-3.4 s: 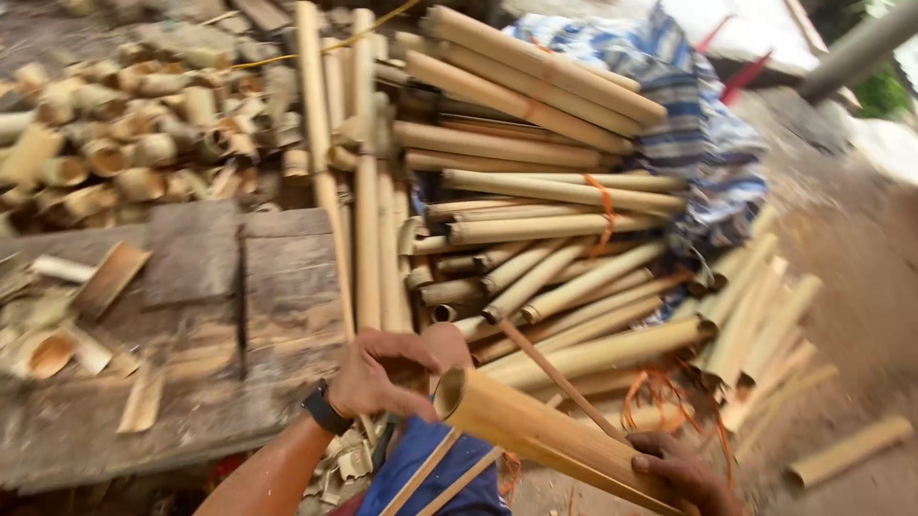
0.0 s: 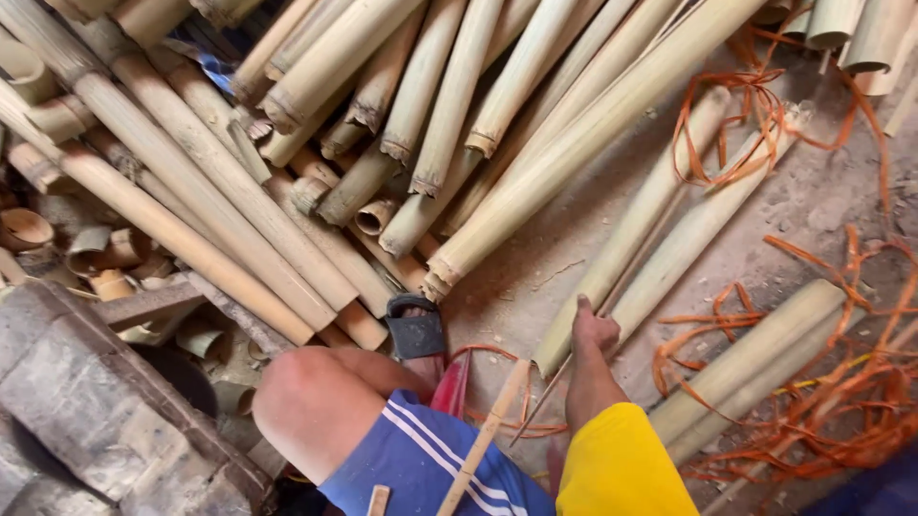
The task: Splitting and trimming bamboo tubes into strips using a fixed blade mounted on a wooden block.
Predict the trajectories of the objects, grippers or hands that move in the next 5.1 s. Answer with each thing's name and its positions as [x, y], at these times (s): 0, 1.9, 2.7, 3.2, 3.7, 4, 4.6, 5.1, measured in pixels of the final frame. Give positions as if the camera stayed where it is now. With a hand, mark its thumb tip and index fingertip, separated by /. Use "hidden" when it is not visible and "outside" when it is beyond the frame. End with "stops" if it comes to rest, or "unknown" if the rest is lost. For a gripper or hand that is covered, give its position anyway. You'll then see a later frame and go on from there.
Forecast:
long split bamboo tube: [552, 122] [552, 122] [711, 213] outside outside outside [311, 367] [308, 341]
thin bamboo measuring stick: [588, 330] [550, 203] [484, 303] [393, 437] [242, 510] [252, 502] [275, 364] [288, 323]
right hand: [580, 296]/[593, 311] [518, 270]/[531, 276] [688, 370]/[702, 312] [507, 439]/[461, 346] outside outside [369, 380]/[310, 336] [380, 329]/[335, 280]

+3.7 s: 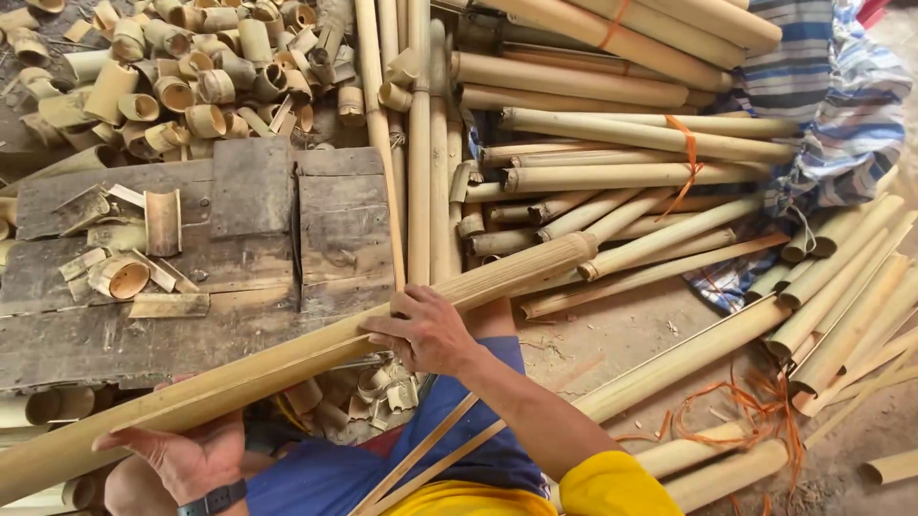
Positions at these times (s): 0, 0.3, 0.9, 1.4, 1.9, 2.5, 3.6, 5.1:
long split bamboo tube: [287, 365] [289, 361] [425, 295] [432, 279] [421, 271] [421, 265] [437, 249] [445, 343]
thin bamboo measuring stick: [416, 318] [415, 321] [430, 271] [443, 257] [455, 245] [462, 231] hidden [464, 255]
left hand: [106, 449]/[155, 394] [157, 397]/[180, 383] [325, 341]/[275, 339] [394, 315]/[370, 277] [379, 299]/[358, 264] [393, 310]/[365, 256] [367, 287]/[350, 250] [326, 423]/[316, 380]
right hand: [377, 339]/[363, 326] [370, 347]/[351, 333] [484, 314]/[471, 267] [495, 296]/[483, 253] [500, 287]/[515, 242] [526, 286]/[528, 222] [518, 243]/[537, 228] [533, 247]/[535, 242]

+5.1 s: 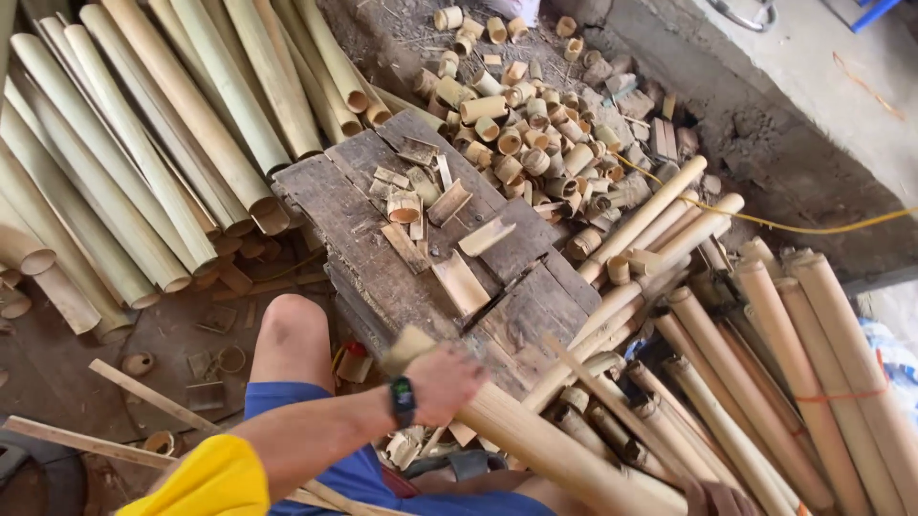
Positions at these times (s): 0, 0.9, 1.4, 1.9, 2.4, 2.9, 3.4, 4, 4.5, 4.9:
long split bamboo tube: [552, 451] [475, 461] [545, 377] [422, 231] [416, 354] [421, 354] [432, 366] [543, 399] [549, 393] [550, 392]
thin bamboo measuring stick: [624, 416] [584, 310] [716, 145] [660, 456] [472, 381] [510, 404] [526, 419] [564, 402] [566, 391] [573, 386]
left hand: [450, 401]/[473, 369] [367, 466]/[389, 414] [373, 450]/[388, 378] [437, 252]/[461, 222] [337, 293]/[367, 287] [352, 291]/[362, 290] [366, 300]/[383, 303] [434, 316]/[429, 291] [497, 364]/[527, 342] [506, 367]/[531, 339]
right hand: [688, 479]/[692, 478] [509, 271]/[528, 288] [765, 254]/[761, 233] outside/[705, 498] [471, 392]/[477, 374] [458, 377]/[460, 360] [455, 399]/[476, 361] [536, 427]/[558, 384] [546, 417]/[567, 377] [545, 415]/[571, 376]

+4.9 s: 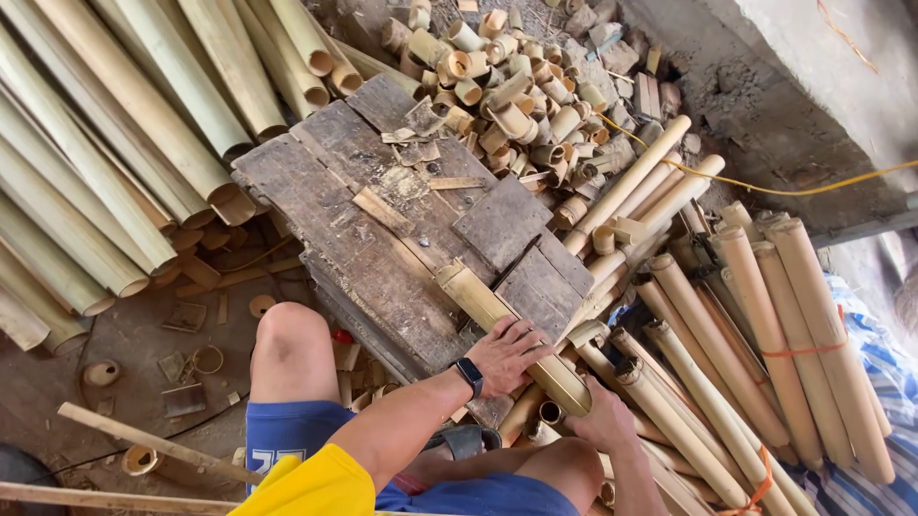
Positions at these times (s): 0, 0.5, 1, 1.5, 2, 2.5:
long split bamboo tube: [574, 397] [593, 395] [575, 398] [579, 393] [576, 399] [560, 409]
thin bamboo measuring stick: [592, 386] [598, 378] [604, 371] [592, 366] [595, 369] [568, 376]
left hand: [528, 376]/[553, 347] [528, 366]/[545, 329] [534, 384]/[546, 328] [543, 378]/[561, 346] [533, 396]/[552, 336] [521, 396]/[535, 341]
right hand: [569, 419]/[589, 376] [586, 426]/[628, 414] [599, 423]/[627, 399] [600, 431]/[614, 410] [605, 415]/[620, 430] [604, 428]/[614, 447]

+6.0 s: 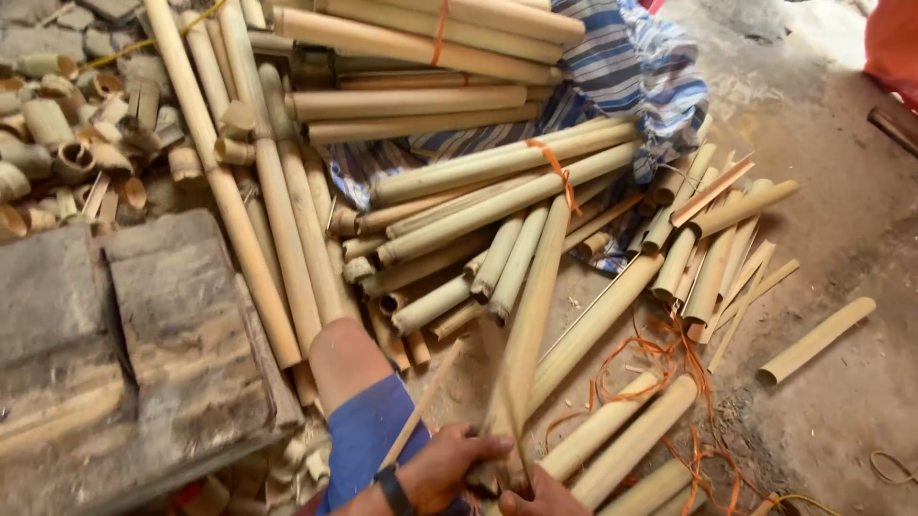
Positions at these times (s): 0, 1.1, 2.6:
tan bamboo tube: [528, 337] [383, 391] [344, 380]
thin bamboo measuring stick: [514, 430] outside hidden
left hand: [507, 440]/[509, 431] outside [234, 458]/[221, 424]
right hand: [511, 497]/[489, 480] outside [462, 361]/[443, 315]

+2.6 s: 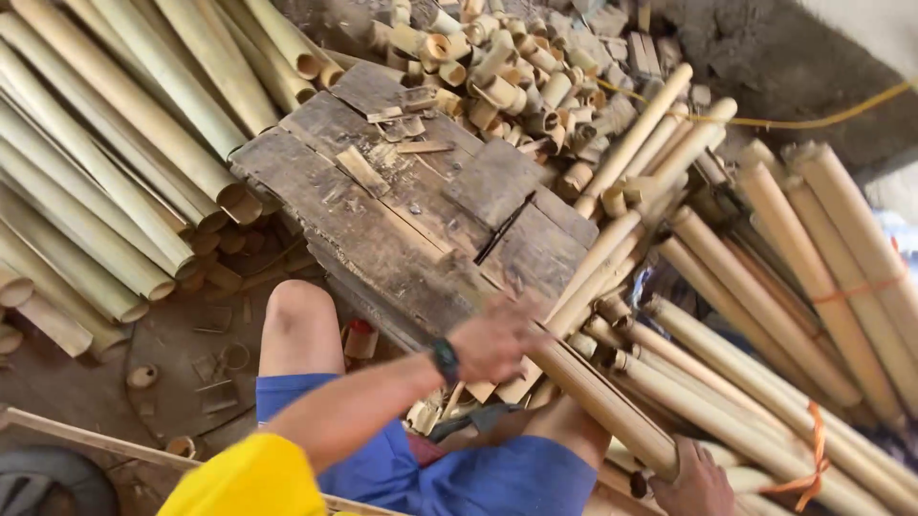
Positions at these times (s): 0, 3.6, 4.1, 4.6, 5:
tan bamboo tube: [595, 394] [501, 362] [511, 364] [614, 398] [695, 236]
left hand: [525, 358]/[541, 334] [405, 280]/[379, 237] [414, 272]/[392, 256] [488, 305]/[465, 269] [616, 348]/[643, 252]
right hand: [651, 480]/[676, 439] [609, 418]/[612, 405] [612, 440]/[615, 423] [839, 514]/[859, 499] [724, 469]/[754, 434]

